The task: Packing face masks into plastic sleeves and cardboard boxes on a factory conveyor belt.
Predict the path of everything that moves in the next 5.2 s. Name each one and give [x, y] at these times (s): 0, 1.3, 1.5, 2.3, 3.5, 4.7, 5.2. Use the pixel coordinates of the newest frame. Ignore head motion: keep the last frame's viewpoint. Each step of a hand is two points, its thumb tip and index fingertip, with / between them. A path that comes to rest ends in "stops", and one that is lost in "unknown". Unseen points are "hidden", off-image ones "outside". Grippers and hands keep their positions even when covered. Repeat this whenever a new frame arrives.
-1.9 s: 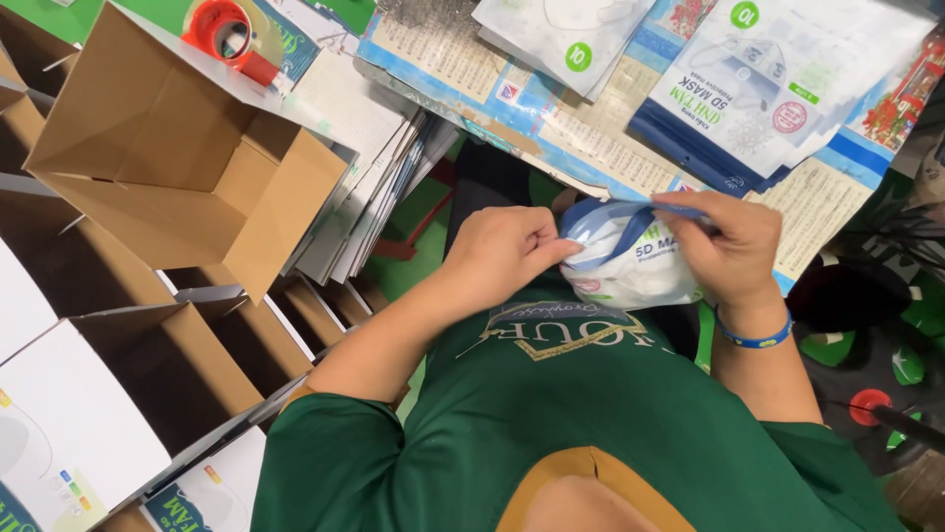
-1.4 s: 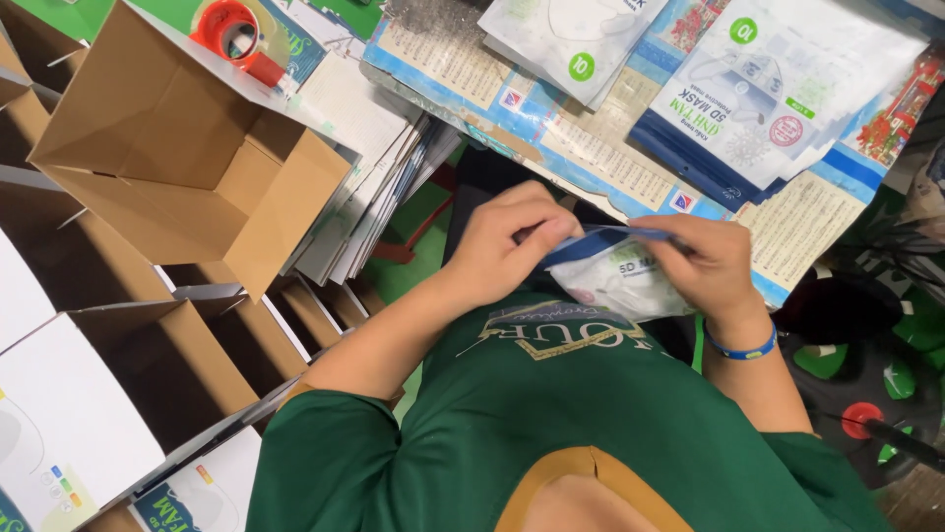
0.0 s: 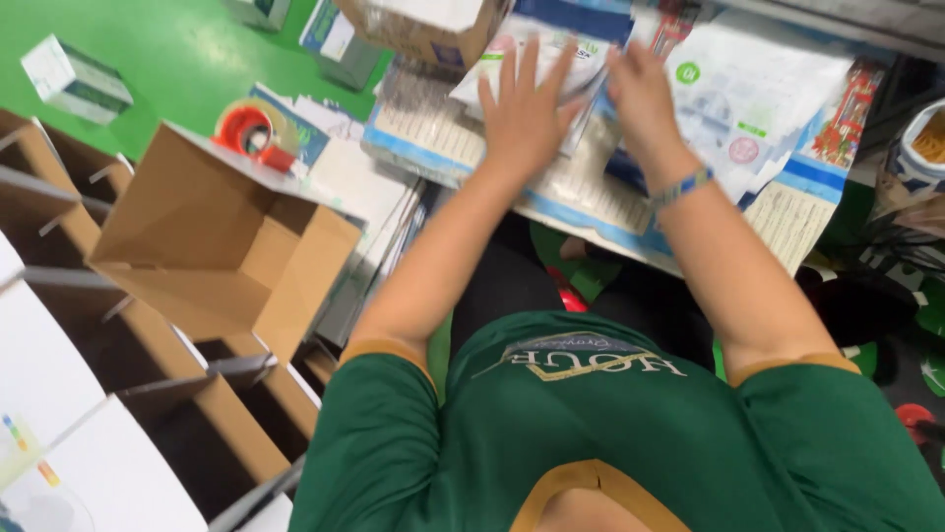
white and blue mask pouch: [543, 62] [571, 43] stops
stack of white face masks: hidden outside outside [677, 149] [603, 201] [644, 268] [645, 272]
white and blue mask pouch: [738, 103] [738, 103] [738, 103] [738, 103] [738, 103] [738, 103] [714, 117]
left hand: [577, 102]/[562, 44] [696, 41]/outside outside [640, 170]/[654, 110] [563, 192]/[568, 166] [653, 272]/[671, 218] [656, 274]/[661, 250]
right hand: [611, 62]/[614, 49] outside outside [710, 166]/[673, 98] [588, 194]/[594, 170] [688, 206]/[690, 197] [686, 182]/[691, 151]

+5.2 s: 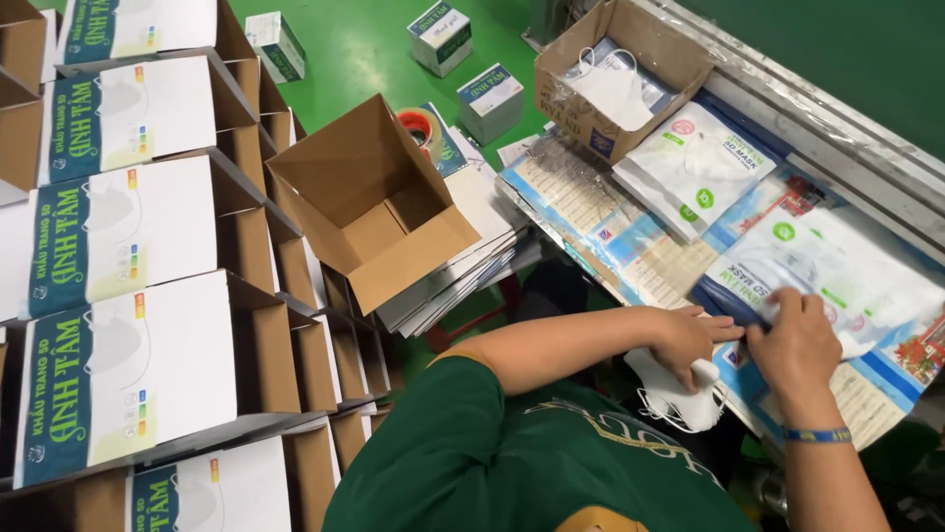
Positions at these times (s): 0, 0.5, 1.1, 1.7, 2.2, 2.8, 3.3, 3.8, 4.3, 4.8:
stack of white face masks: [676, 390] [721, 336] [658, 295] hidden hidden hidden hidden hidden hidden hidden
white and blue mask pouch: [805, 278] [830, 294] [748, 323] [731, 334] [708, 424] [675, 405] [714, 362] [714, 159] [729, 154] [729, 154]
left hand: [689, 393]/[702, 375] [715, 319]/[739, 308] [677, 296]/[682, 288] [686, 331]/[708, 332] [668, 408]/[684, 408] [684, 382]/[683, 374] [691, 311]/[704, 277] [693, 213]/[709, 176] [648, 231]/[648, 205] [647, 232]/[643, 220]
right hand: [753, 324]/[770, 299] [781, 325]/[776, 309] [673, 325]/[689, 287] [688, 346]/[688, 334] [713, 413]/[717, 401] [736, 395]/[733, 383] [726, 379]/[735, 357] [732, 219]/[781, 197] [723, 354]/[721, 352] [718, 349]/[717, 345]

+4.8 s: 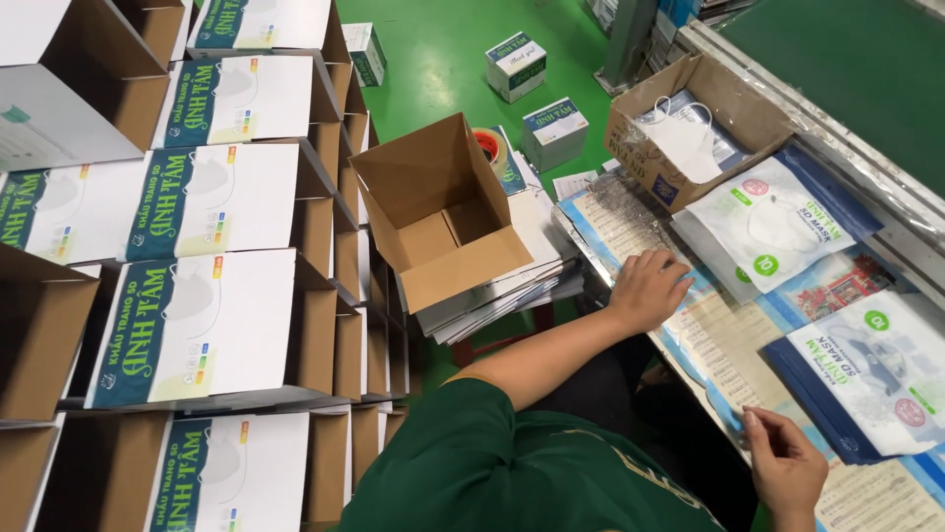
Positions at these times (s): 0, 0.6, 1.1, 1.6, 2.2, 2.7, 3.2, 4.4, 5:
stack of white face masks: hidden hidden hidden outside outside outside outside [758, 377] [751, 385]
left hand: [688, 285]/[686, 272] [690, 283]/[687, 275] [694, 288]/[689, 266] [671, 300]/[672, 299] [914, 228]/[907, 226] outside outside [733, 364]/[758, 322] [748, 365]/[760, 335]
right hand: [749, 417]/[749, 412] [748, 422]/[748, 417] [745, 431]/[745, 426] [835, 409]/[833, 406] outside outside outside [764, 364]/[782, 347] [755, 395]/[773, 377]

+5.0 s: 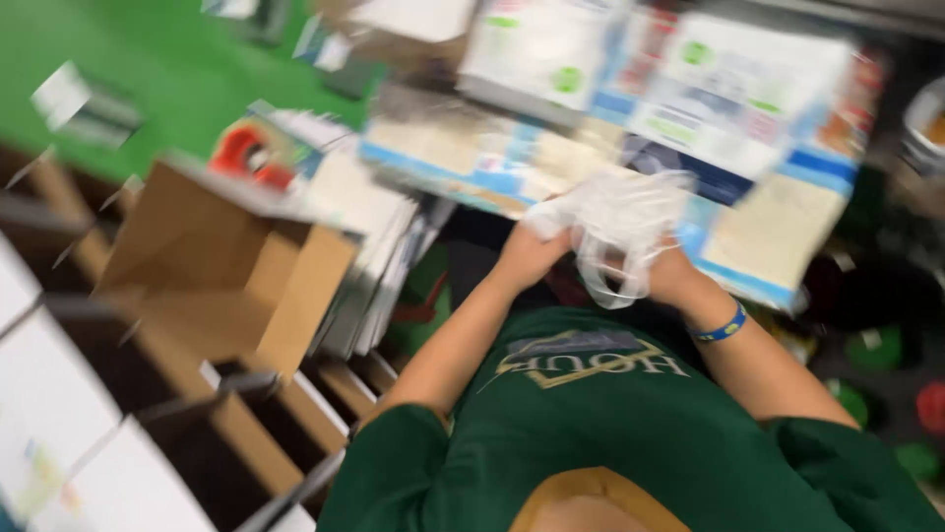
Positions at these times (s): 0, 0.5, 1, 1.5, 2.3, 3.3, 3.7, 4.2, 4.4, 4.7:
stack of white face masks: [620, 222] [639, 286] [659, 249] [675, 204] hidden hidden hidden hidden hidden hidden
white and blue mask pouch: [731, 103] [731, 103] [698, 109] [720, 108] [660, 296] [588, 55] [565, 23] [557, 122] [557, 197] [555, 266]
left hand: [581, 242]/[580, 201] [635, 270]/[652, 227] [654, 245]/[676, 184] [648, 196]/[663, 178] [647, 309]/[660, 301] unknown
right hand: [605, 262]/[611, 233] [684, 220]/[688, 217] [688, 173]/[694, 144] [725, 168]/[716, 159] [636, 327]/[624, 270] outside [582, 4]/[586, 5] [582, 143]/[575, 106] [590, 230]/[576, 173] [592, 287]/[565, 212]

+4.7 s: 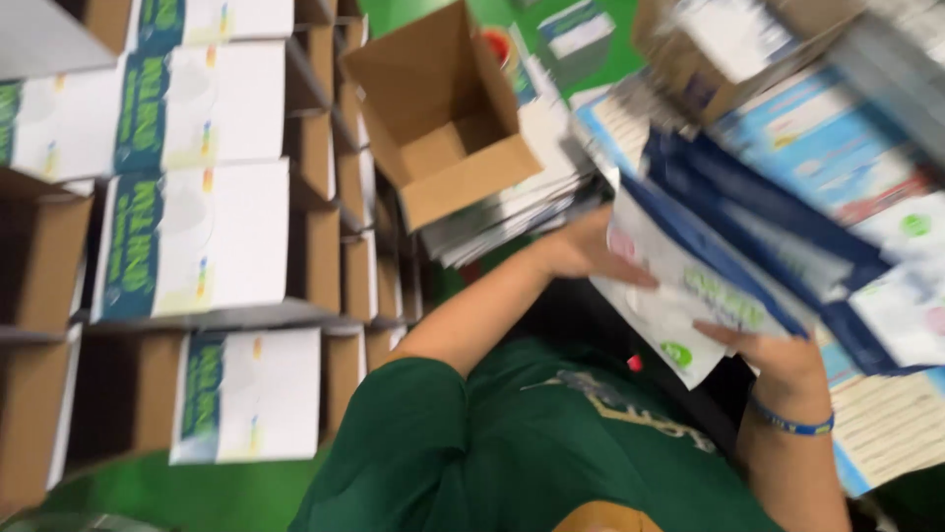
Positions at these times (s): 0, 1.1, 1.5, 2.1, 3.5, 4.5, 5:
white and blue mask pouch: [687, 288] [480, 121] [454, 116] stops
stack of white face masks: hidden hidden hidden outside outside [766, 334] [756, 370]
white and blue mask pouch: [904, 288] [904, 288] [904, 288] [904, 288] [904, 288] [904, 288] [906, 260]
left hand: [646, 286]/[673, 220] [485, 94]/[477, 54] [493, 95]/[466, 82] outside [890, 256]/outside [759, 293]/[785, 294] [741, 361]/[787, 322]
right hand: [695, 331]/[721, 255] [636, 371]/[627, 362] [643, 381]/[634, 374] outside [912, 307]/outside [812, 341]/[821, 321] [849, 322]/[857, 319]

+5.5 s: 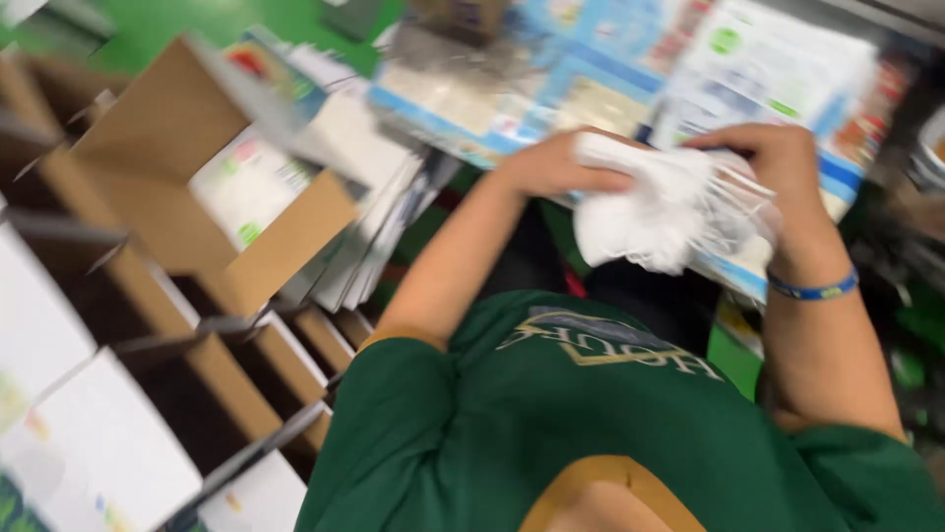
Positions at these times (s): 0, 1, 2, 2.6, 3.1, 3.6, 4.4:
white and blue mask pouch: [760, 89] [636, 316] [555, 55] [561, 46] stops
stack of white face masks: hidden hidden hidden outside [708, 168] [695, 229] [648, 262]
left hand: [626, 195]/[650, 175] [616, 322]/[616, 324] [645, 19]/outside outside [664, 170]/[699, 88] [633, 233]/[642, 156] [641, 252]/[647, 227]
right hand: [713, 163]/[704, 147] [637, 296]/[632, 258] outside outside [715, 192]/[703, 147] [655, 253]/[659, 219] [707, 159]/[717, 153]

